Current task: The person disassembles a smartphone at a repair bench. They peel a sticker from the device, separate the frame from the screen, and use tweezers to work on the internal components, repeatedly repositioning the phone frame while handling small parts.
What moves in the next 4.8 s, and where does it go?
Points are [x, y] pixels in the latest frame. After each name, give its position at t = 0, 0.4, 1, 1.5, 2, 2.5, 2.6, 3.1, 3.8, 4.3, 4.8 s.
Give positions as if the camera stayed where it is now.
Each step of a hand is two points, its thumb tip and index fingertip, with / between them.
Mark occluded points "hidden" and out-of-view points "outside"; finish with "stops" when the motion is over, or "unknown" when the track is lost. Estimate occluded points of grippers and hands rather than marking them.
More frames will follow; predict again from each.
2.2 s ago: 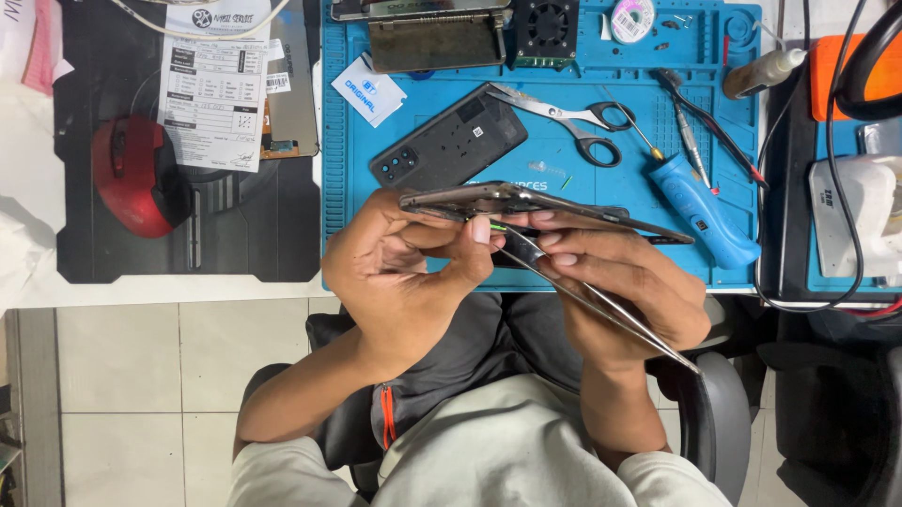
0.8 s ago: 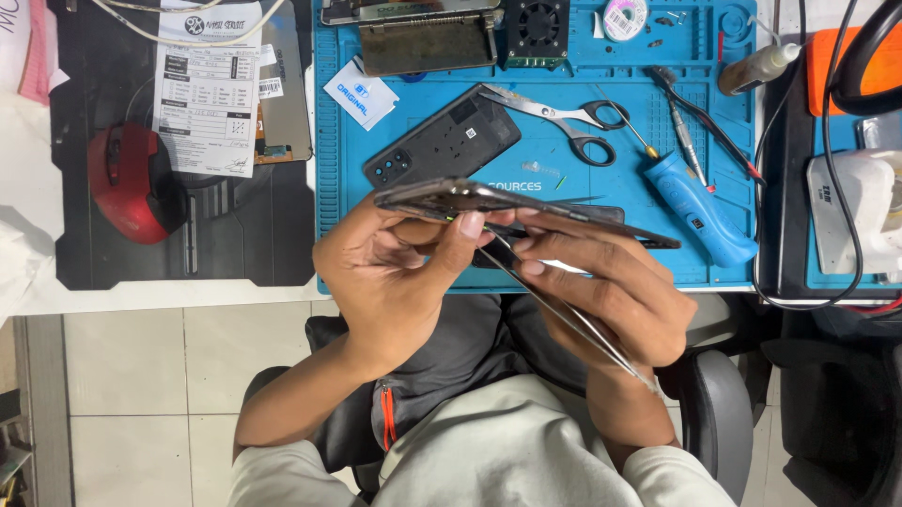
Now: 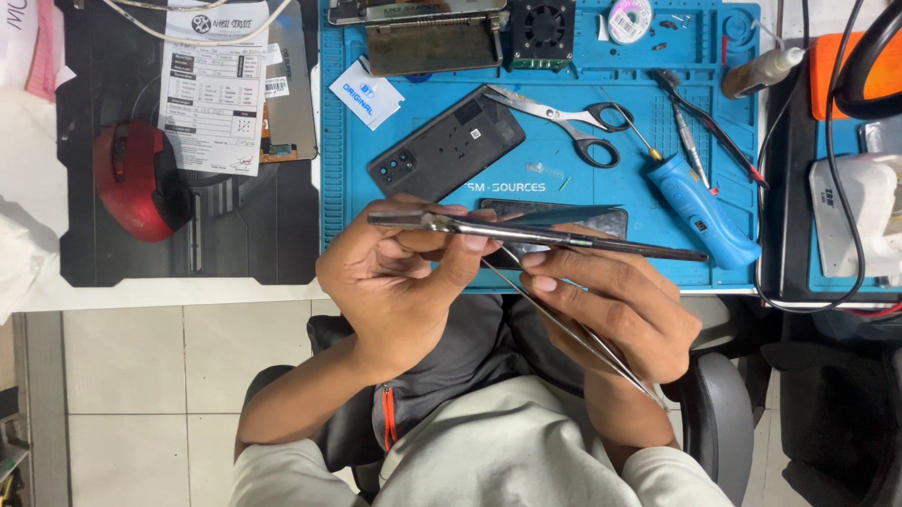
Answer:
black phone midframe: [536, 232] [536, 233] [533, 226] [531, 209] [546, 178] [563, 219] [562, 225] [559, 211] stops
long metal tweezers: [578, 330] [573, 320] [583, 328] [580, 314] [599, 303] [595, 309] [591, 310] [588, 303] [586, 289] [588, 292] [596, 291]
thin green strip: hidden hidden hidden hidden [485, 215] [503, 225] hidden hidden hidden hidden hidden
left hand: [470, 237]/[444, 219] [473, 237]/[451, 217] [472, 238]/[448, 218] [474, 221]/[467, 194] [480, 214]/[475, 202] [504, 225]/[494, 214] [502, 225]/[495, 214] [503, 226]/[496, 200] [497, 213]/[491, 189] [499, 218]/[494, 192] [499, 220]/[496, 178]
right hand: [517, 272]/[546, 271] [517, 262]/[552, 265] [518, 265]/[553, 270] [515, 250]/[549, 258] [540, 251]/[575, 253] [521, 255]/[561, 256] [520, 256]/[560, 255] [516, 251]/[555, 249] [522, 240]/[552, 234] stops

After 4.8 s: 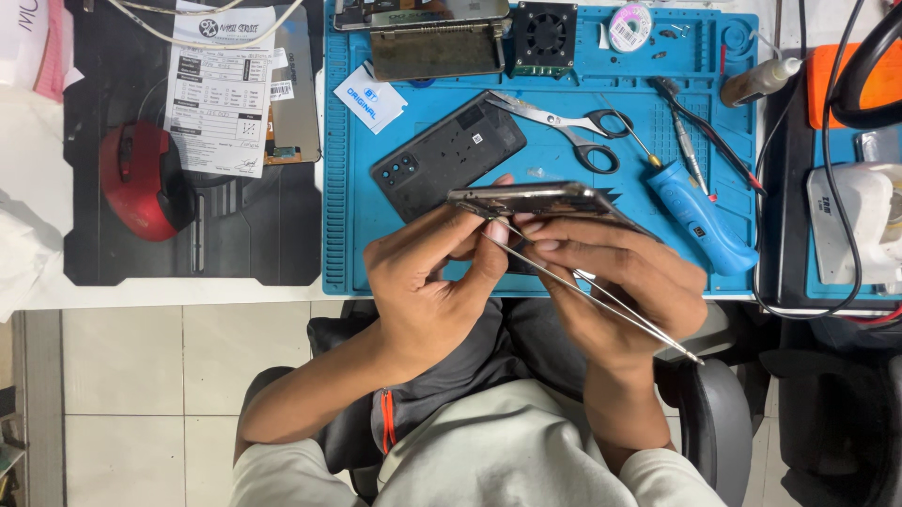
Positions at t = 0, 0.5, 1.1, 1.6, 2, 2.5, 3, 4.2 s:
black phone midframe: [557, 210] [557, 205] [560, 202] [564, 208] [564, 227] [586, 233] [556, 199] [491, 224]
long metal tweezers: [595, 294] [598, 296] [589, 296] [783, 388] [676, 343] [682, 355] [619, 270] [602, 256]
thin green strip: hidden [495, 220] [504, 217] [513, 214] [511, 222] [523, 214] hidden [450, 249]
left hand: [499, 224]/[497, 182] [505, 228]/[499, 201] [505, 224]/[500, 196] [509, 211]/[517, 166] [504, 213]/[524, 185] [504, 225]/[518, 181] [525, 264]/[522, 202] [456, 200]/[441, 136]
right hand: [528, 248]/[555, 241] [532, 252]/[555, 241] [528, 245]/[555, 238] [765, 332]/[773, 293] [618, 306]/[688, 255] [635, 296]/[708, 260] [582, 220]/[621, 177] [541, 202]/[547, 165]

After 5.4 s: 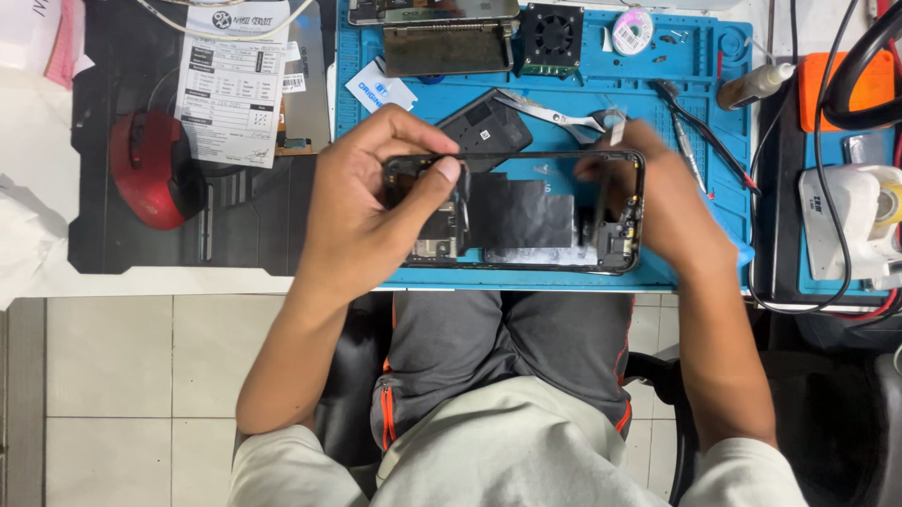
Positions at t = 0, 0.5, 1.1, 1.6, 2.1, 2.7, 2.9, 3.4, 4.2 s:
black phone midframe: [512, 211] [541, 243] [520, 199] [510, 220] [496, 204] [492, 199] [495, 198] [492, 199] [481, 201]
long metal tweezers: [609, 176] [700, 225] [600, 174] [577, 189] [541, 168] [532, 165] [532, 163] [528, 164] [512, 164]
left hand: [455, 168]/[448, 155] [505, 198]/[508, 185] [475, 160]/[488, 149] [490, 183]/[490, 165] [479, 173]/[478, 136] [476, 169]/[477, 121] [478, 168]/[478, 115] [475, 170]/[479, 107] [465, 169]/[468, 101]
right hand: [622, 186]/[592, 163] [655, 205]/[663, 195] [613, 185]/[580, 158] [550, 182]/[547, 166] [519, 171]/[502, 158] [530, 165]/[499, 151] [526, 163]/[499, 150] [519, 165]/[497, 152] [497, 177]/[484, 153]

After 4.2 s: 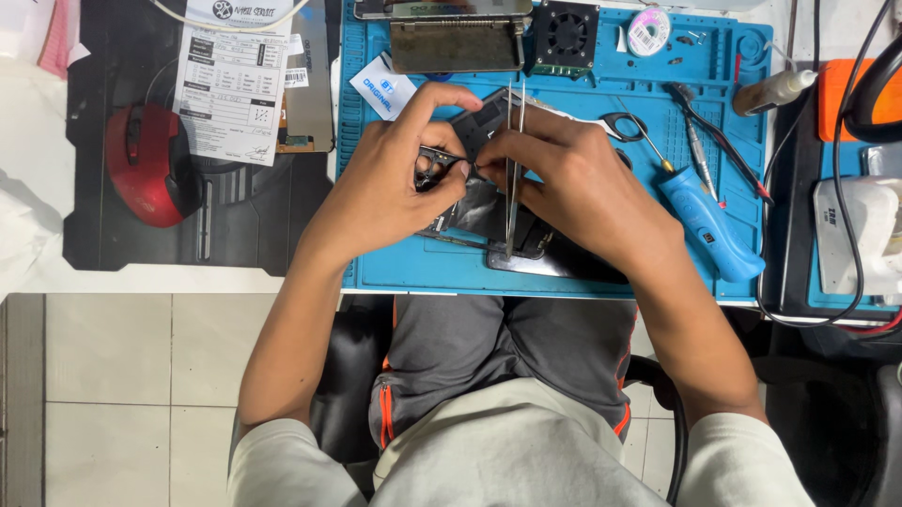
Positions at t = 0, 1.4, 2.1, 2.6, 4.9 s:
black phone midframe: [482, 206] [461, 202] [446, 215] [473, 184] [440, 184]
long metal tweezers: [514, 169] [463, 148] [527, 204] [568, 231] [605, 23]
left hand: [466, 172]/[471, 103] [418, 155]/[429, 77] [403, 172]/[404, 106] [381, 153]/[432, 73] [349, 126]/[425, 61]
right hand: [499, 182]/[486, 157] [468, 167]/[446, 155] [479, 178]/[478, 150] [534, 198]/[526, 185] outside

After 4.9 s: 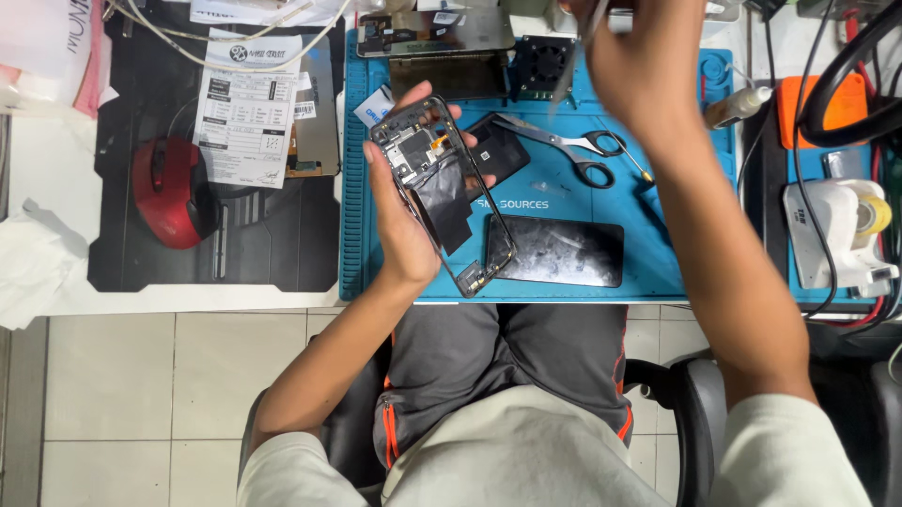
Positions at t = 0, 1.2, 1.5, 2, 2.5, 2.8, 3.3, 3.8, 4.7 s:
black phone midframe: [441, 194] [440, 211] [442, 212] [476, 225] [477, 235] [458, 222] [476, 232] [447, 196] [495, 233]
long metal tweezers: [581, 49] [527, 269] [535, 277] [551, 265] [558, 283] [615, 284] [690, 133] [594, 195] [600, 270]
black brush with red tip: hidden [496, 215] [500, 219] [522, 209] [527, 220] [588, 222] [678, 101] [667, 121] [667, 121]
left hand: [359, 144]/[424, 87] [374, 208]/[401, 126] [384, 216]/[408, 124] [423, 214]/[447, 131] [425, 224]/[456, 142] [404, 210]/[430, 128] [438, 206]/[438, 140] [383, 146]/[422, 97] [450, 233]/[471, 136]
right hand: outside [535, 243]/[503, 206] [537, 242]/[510, 206] [542, 241]/[527, 208] [546, 250]/[535, 217] [594, 244]/[589, 213] [705, 122]/[688, 88] [590, 190]/[574, 172] [578, 233]/[581, 227]

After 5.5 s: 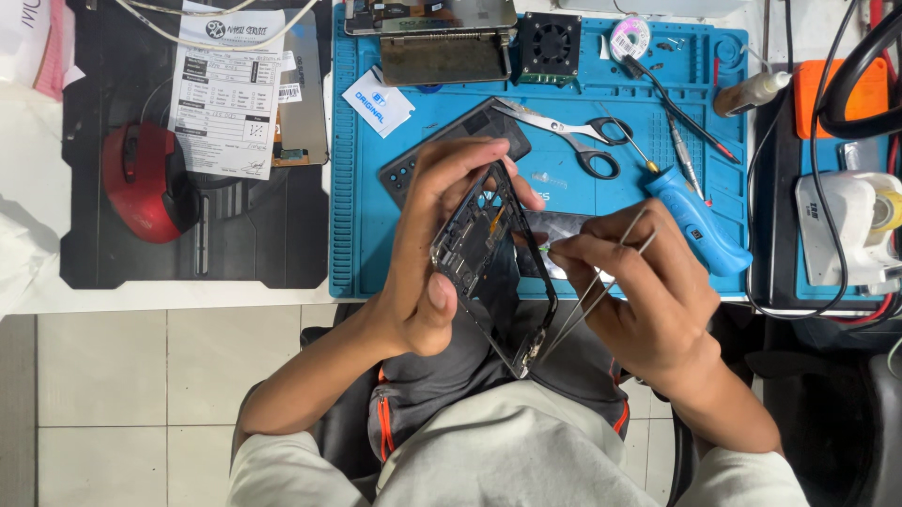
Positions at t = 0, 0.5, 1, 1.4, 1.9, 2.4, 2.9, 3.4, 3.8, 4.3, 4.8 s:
black phone midframe: [493, 265] [472, 298] [472, 321] [473, 325] [471, 325] [470, 324] [469, 308] [471, 315] [476, 317] stops
long metal tweezers: [598, 289] [594, 267] [558, 314] [555, 317] [556, 334] [572, 351] [580, 344] [578, 325] [570, 319] [560, 314] [559, 314]
left hand: [442, 286]/[497, 147] [480, 202]/[554, 210] [518, 243]/[524, 289] [526, 246]/[501, 301] [529, 247]/[493, 300] [532, 240]/[491, 291] [504, 210]/[558, 248] [520, 227]/[534, 255] [526, 222]/[503, 283] [535, 232]/[503, 275] [532, 229]/[506, 281]
right hand: [564, 247]/[571, 236] [581, 279]/[550, 251] [566, 318]/[521, 304] [569, 326]/[516, 308] [568, 323]/[519, 305] [551, 324]/[519, 309] [542, 296]/[522, 298] [549, 312]/[522, 302] [547, 320]/[515, 303] [552, 323]/[519, 307] [540, 318]/[515, 298]

